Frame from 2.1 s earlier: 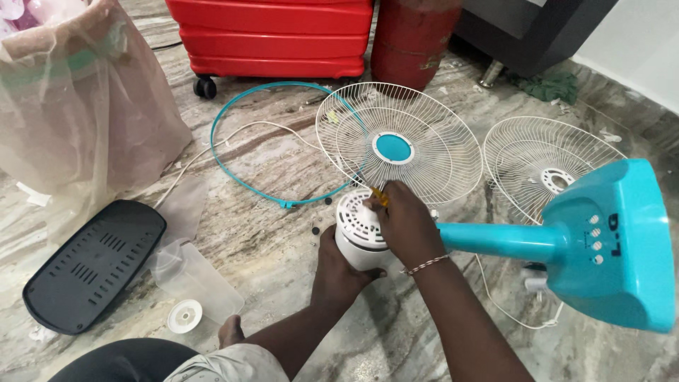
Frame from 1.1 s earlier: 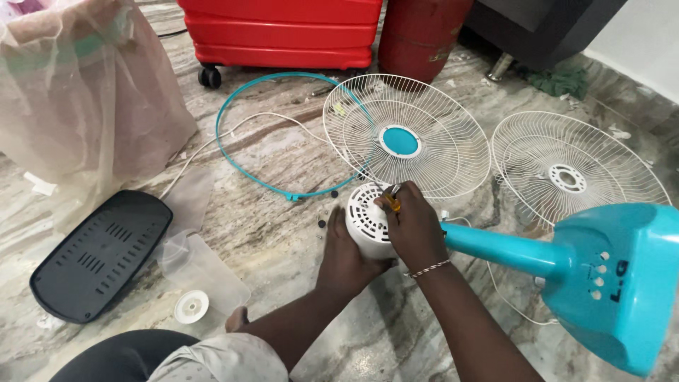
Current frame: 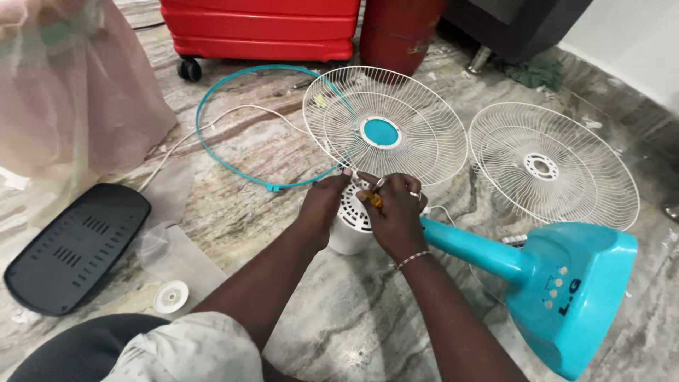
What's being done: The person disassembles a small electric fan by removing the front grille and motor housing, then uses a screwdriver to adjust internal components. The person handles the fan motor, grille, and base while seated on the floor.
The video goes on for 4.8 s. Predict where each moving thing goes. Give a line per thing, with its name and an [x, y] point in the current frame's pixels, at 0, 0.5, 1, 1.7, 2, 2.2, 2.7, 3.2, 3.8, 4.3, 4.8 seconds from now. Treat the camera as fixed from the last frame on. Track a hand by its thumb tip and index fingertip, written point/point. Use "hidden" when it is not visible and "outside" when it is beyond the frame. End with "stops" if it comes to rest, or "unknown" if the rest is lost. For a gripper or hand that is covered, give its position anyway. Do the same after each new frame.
teal table fan body with white motor: [504, 265] [515, 265] [514, 270] [513, 286] [512, 284] [507, 287] [500, 285] [512, 261] [473, 220] [478, 226] [459, 259]
yellow-handled screwdriver: [370, 197] [366, 200] [363, 198] [365, 203] [382, 207] [398, 210] [432, 203] [423, 211] [617, 238] [564, 232] [542, 234]
left hand: [347, 175]/[356, 189] [352, 172]/[356, 181] [351, 172]/[357, 182] [358, 173]/[360, 184] [346, 173]/[360, 189] [333, 168]/[357, 185] [370, 176]/[365, 190] [353, 174]/[355, 189] [324, 166]/[328, 169] [344, 116]/[337, 114] [491, 274]/[476, 237]
right hand: [358, 195]/[369, 185] [355, 202]/[362, 177] [353, 201]/[357, 174] [355, 209]/[370, 181] [357, 207]/[368, 180] [374, 199]/[373, 182] [413, 174]/[390, 176] [410, 201]/[406, 175] [600, 214]/[600, 219] [540, 207]/[518, 226] [511, 222]/[473, 234]

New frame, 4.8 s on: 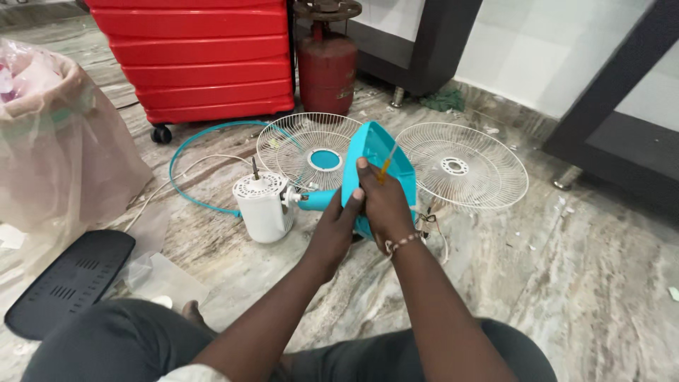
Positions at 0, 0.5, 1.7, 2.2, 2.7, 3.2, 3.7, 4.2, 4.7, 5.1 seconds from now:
teal table fan body with white motor: [345, 193] [357, 197] [366, 183] [380, 182] [353, 170] [342, 166] [331, 149] [317, 145] [318, 156] [314, 164]
yellow-handled screwdriver: [386, 166] [389, 173] [379, 206] [421, 221] [455, 233] [400, 248] [408, 200] [379, 159] [383, 181] [365, 167]
black push-button switch assembly with capacitor and wires: hidden hidden hidden [404, 256] [370, 269] [371, 262] [366, 219] [328, 163] [333, 175] [315, 172]
left hand: [359, 193]/[360, 182] [369, 200]/[361, 179] [360, 206]/[363, 174] [359, 191]/[366, 169] [302, 153]/[313, 132] [286, 151]/[296, 128] [273, 150]/[274, 124] [294, 154]/[278, 132] [296, 150]/[286, 132] [280, 155]/[277, 144]
right hand: [364, 159]/[352, 177] [364, 172]/[354, 167] [356, 188]/[361, 172] [352, 173]/[361, 156] [432, 230]/[434, 215] [379, 250]/[379, 244] [389, 193]/[374, 194] [356, 148]/[348, 143] [362, 166]/[347, 163] [344, 158]/[334, 157]

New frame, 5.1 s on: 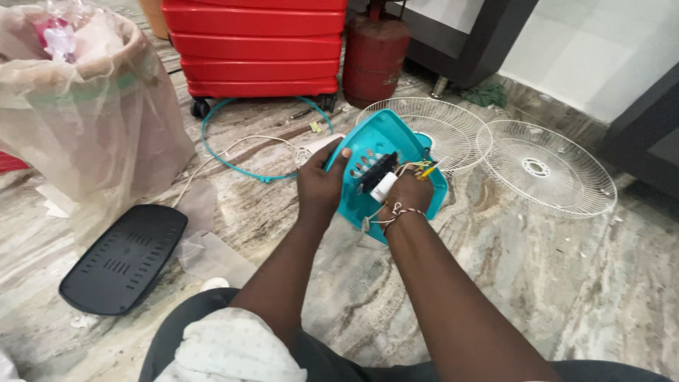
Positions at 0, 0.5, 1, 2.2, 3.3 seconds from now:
teal table fan body with white motor: [380, 164] [381, 187] [380, 199] [377, 198] [378, 190]
yellow-handled screwdriver: [428, 172] [419, 179] [419, 195] [410, 186] [375, 215]
black push-button switch assembly with capacitor and wires: [378, 173] [379, 181] [375, 191] [374, 189] [376, 179]
left hand: [349, 153]/[343, 143] [378, 193]/[356, 161] [369, 199]/[348, 171] [366, 197]/[347, 170] [365, 185]/[346, 165]
right hand: [407, 161]/[395, 160] [408, 173]/[400, 178] [394, 191]/[388, 194] [391, 179]/[389, 183] [364, 208]/[369, 173]

